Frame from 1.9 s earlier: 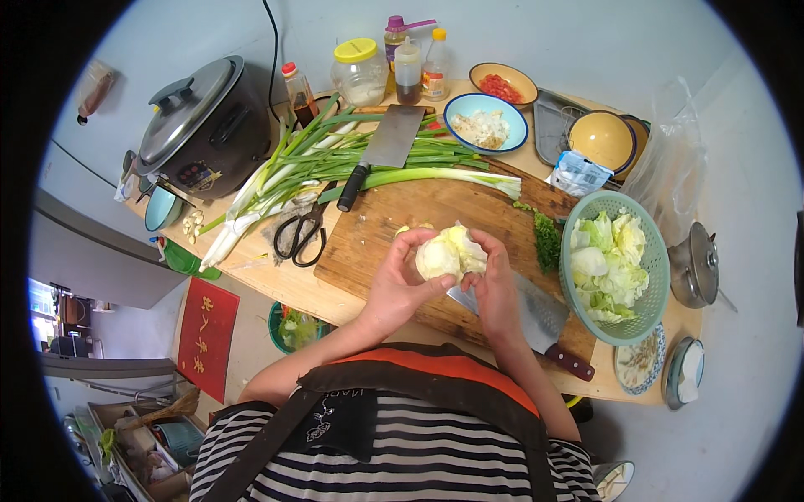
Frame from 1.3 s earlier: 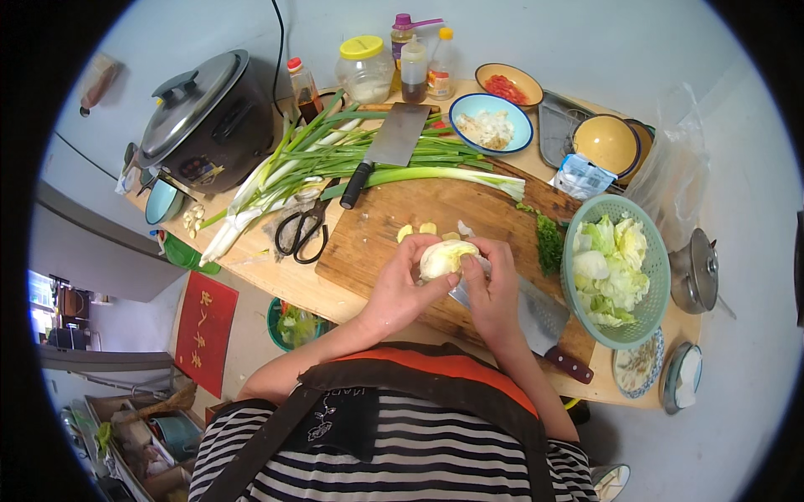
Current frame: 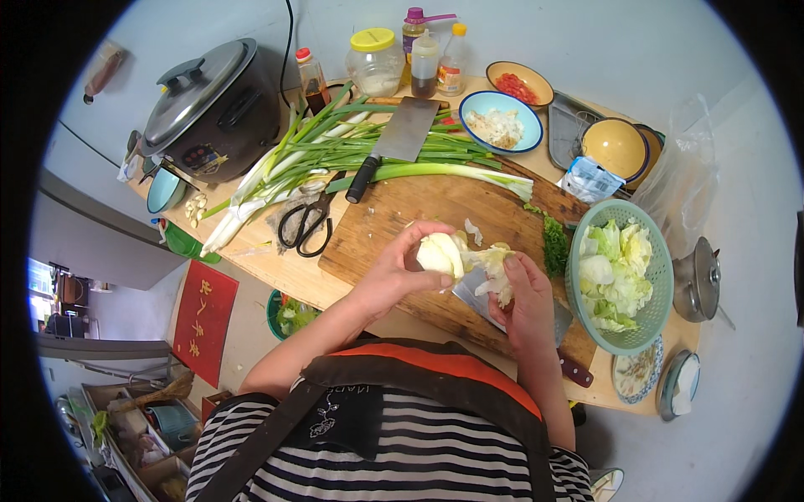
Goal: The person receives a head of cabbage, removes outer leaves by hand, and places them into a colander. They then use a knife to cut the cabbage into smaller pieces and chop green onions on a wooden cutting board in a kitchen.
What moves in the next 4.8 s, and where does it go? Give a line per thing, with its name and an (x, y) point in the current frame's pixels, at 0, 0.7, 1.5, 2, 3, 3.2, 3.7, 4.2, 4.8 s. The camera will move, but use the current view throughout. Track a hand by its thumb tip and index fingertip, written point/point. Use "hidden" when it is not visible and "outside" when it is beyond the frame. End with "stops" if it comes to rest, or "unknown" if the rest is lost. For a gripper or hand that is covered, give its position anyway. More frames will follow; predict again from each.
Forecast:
pale cabbage heart: (440, 255) (449, 244) (449, 260) (458, 259) (450, 260) (447, 265) (441, 271) (451, 265) (458, 264)
left hand: (445, 287)/(450, 235) (451, 269)/(454, 214) (455, 279)/(465, 233) (433, 277)/(456, 229) (451, 273)/(454, 247) (444, 270)/(450, 246) (430, 271)/(440, 251) (438, 264)/(442, 240) (455, 275)/(453, 251)
right hand: (511, 256)/(497, 263) (621, 282)/(644, 257) (469, 279)/(466, 241) (493, 261)/(486, 233) (474, 264)/(480, 243) (478, 262)/(476, 243) (475, 269)/(462, 247) (462, 278)/(468, 246) (468, 272)/(476, 249)

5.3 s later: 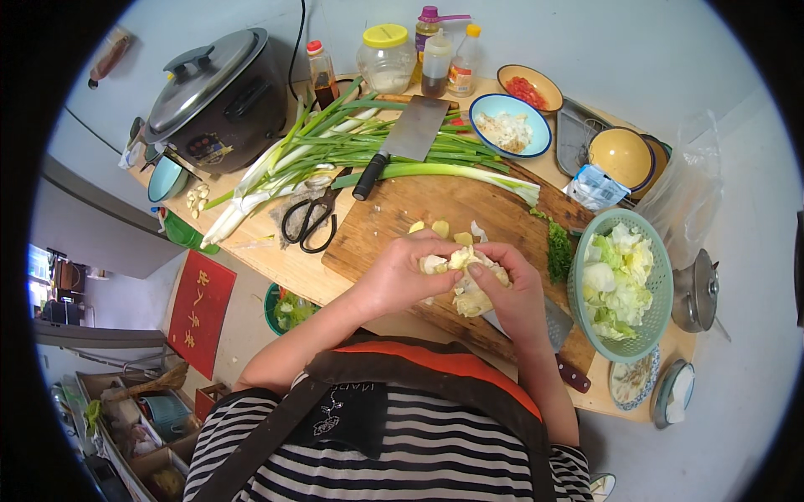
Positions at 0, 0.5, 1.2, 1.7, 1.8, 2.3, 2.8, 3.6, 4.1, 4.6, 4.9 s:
pale cabbage heart: (465, 271) (450, 257) (459, 270) (450, 262) (449, 263) (452, 261) (453, 262) (456, 261) (445, 261) (450, 265) (455, 257)
left hand: (457, 279)/(462, 254) (432, 257)/(439, 236) (453, 264)/(456, 247) (436, 256)/(448, 240) (436, 256)/(449, 239) (450, 259)/(448, 250) (454, 258)/(451, 260) (455, 274)/(452, 267) (429, 247)/(438, 247) (446, 250)/(449, 258) (451, 257)/(434, 254)
right hand: (471, 270)/(476, 253) (506, 261)/(503, 246) (476, 276)/(483, 235) (501, 258)/(489, 241) (503, 257)/(491, 239) (474, 268)/(476, 256) (474, 275)/(475, 264) (470, 278)/(474, 268) (501, 263)/(508, 249) (464, 274)/(472, 250) (495, 255)/(498, 244)

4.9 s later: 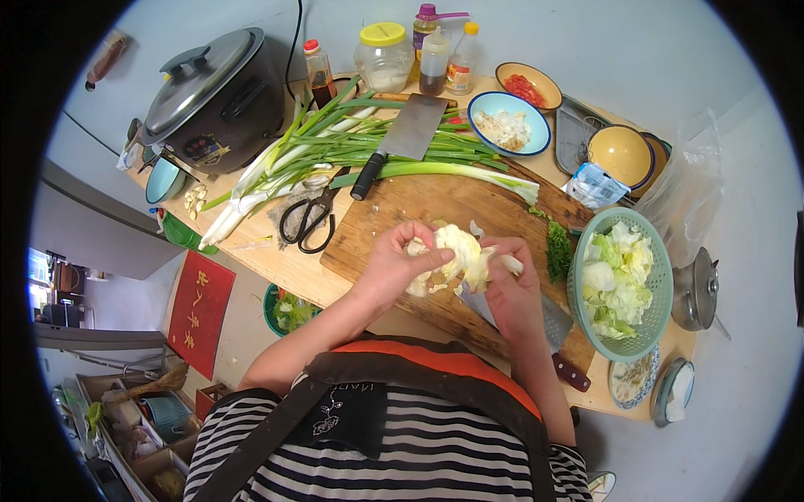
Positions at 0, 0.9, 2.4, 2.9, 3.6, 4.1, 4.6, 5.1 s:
pale cabbage heart: (455, 257) (452, 266) (473, 293) (372, 257) (409, 271) (436, 281) (440, 252) (460, 247)
left hand: (450, 258)/(434, 254) (438, 261)/(436, 250) (451, 301)/(491, 240) (393, 225)/(396, 219) (432, 292)/(437, 274) (447, 245)/(450, 249) (422, 242)/(435, 228) (444, 256)/(448, 231)
right hand: (495, 255)/(498, 244) (477, 269)/(472, 268) (485, 285)/(478, 263) (651, 278)/(667, 263) (488, 233)/(483, 221) (469, 239)/(441, 243) (466, 246)/(453, 257) (461, 262)/(475, 245)

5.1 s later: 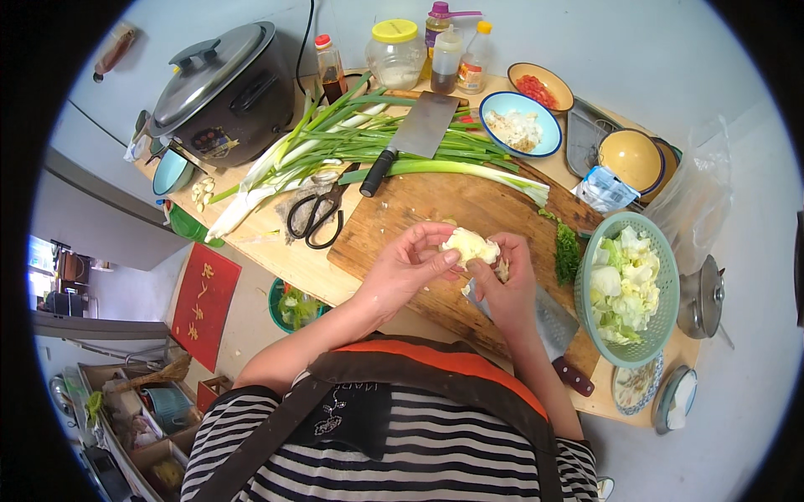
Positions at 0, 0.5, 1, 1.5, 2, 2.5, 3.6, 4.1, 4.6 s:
pale cabbage heart: (469, 247) (466, 252) (466, 250) (454, 247) (457, 263) (460, 258) (465, 260) (457, 256) (563, 280)
left hand: (452, 255)/(457, 230) (449, 259)/(463, 234) (449, 263)/(461, 237) (451, 257)/(455, 235) (449, 272)/(463, 246) (451, 267)/(454, 241) (459, 268)/(464, 240) (446, 255)/(459, 231) (463, 268)/(464, 251)
right hand: (470, 263)/(484, 246) (475, 266)/(483, 248) (482, 261)/(493, 243) (466, 265)/(477, 248) (480, 265)/(480, 259) (500, 250)/(487, 252) (476, 270)/(486, 252) (517, 260)/(510, 245) (566, 278)/(570, 265)

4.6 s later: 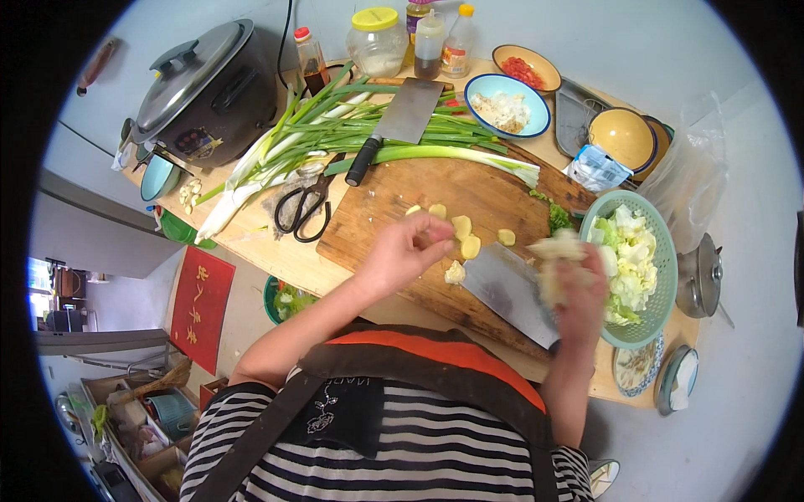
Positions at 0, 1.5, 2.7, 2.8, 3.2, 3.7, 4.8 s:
cleaver with red-brown handle: (516, 299) (516, 299) (516, 299) (516, 300) (533, 305) (572, 290) (507, 241)
cleaver with black handle: (402, 118) (402, 118) (396, 108) (385, 100) (369, 99) stops
trimmed green onion stalk: (448, 152) (448, 152) (448, 152) (448, 152) (448, 152) (452, 151) (378, 239)
left hand: (454, 253)/(455, 236) (226, 278)/(223, 274) (332, 154)/(334, 128) (312, 136)/(317, 110) (330, 125)/(336, 110) (430, 157)/(435, 150) (357, 275)/(358, 249)
right hand: (562, 258)/(565, 246) (518, 304)/(517, 293) (558, 364)/(567, 326) (558, 362)/(567, 324) (552, 366)/(563, 345) (553, 363)/(556, 352) (516, 309)/(524, 306)

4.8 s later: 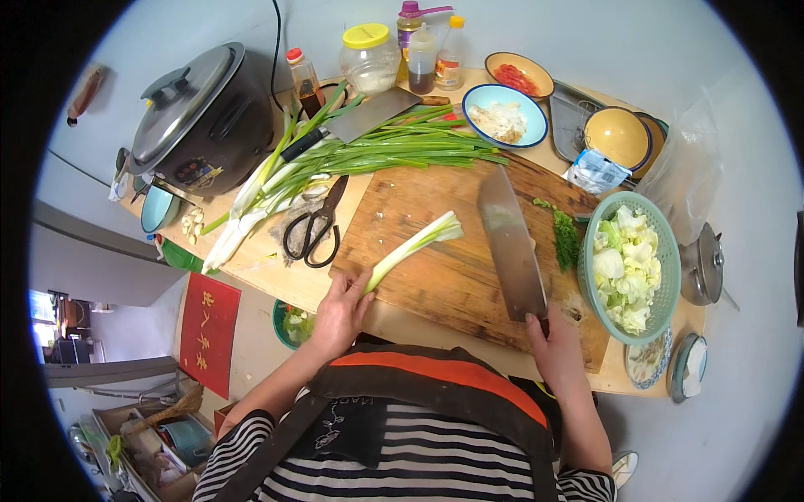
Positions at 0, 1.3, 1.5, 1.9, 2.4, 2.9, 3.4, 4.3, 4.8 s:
cleaver with red-brown handle: (514, 251) (454, 237) (435, 242) (431, 244) (439, 232) (429, 235) (443, 234) (422, 255) (461, 242)
trimmed green onion stalk: (389, 261) (382, 275) (389, 267) (396, 253) (393, 253) (393, 255) (400, 252) (394, 284) (403, 270)
left hand: (370, 297)/(368, 271) (381, 292)/(377, 277) (388, 282)/(383, 270) (401, 266)/(394, 253) (393, 272)/(393, 252) (386, 275)/(388, 257) (397, 271)/(397, 258) (387, 292)/(375, 277) (397, 287)/(394, 274)
right hand: (529, 317)/(536, 314) (486, 292)/(493, 286) (477, 299)/(485, 292) (475, 300)/(483, 292) (479, 297)/(486, 288) (470, 296)/(479, 289) (478, 291)/(487, 284) (469, 309)/(480, 300) (500, 299)/(511, 294)

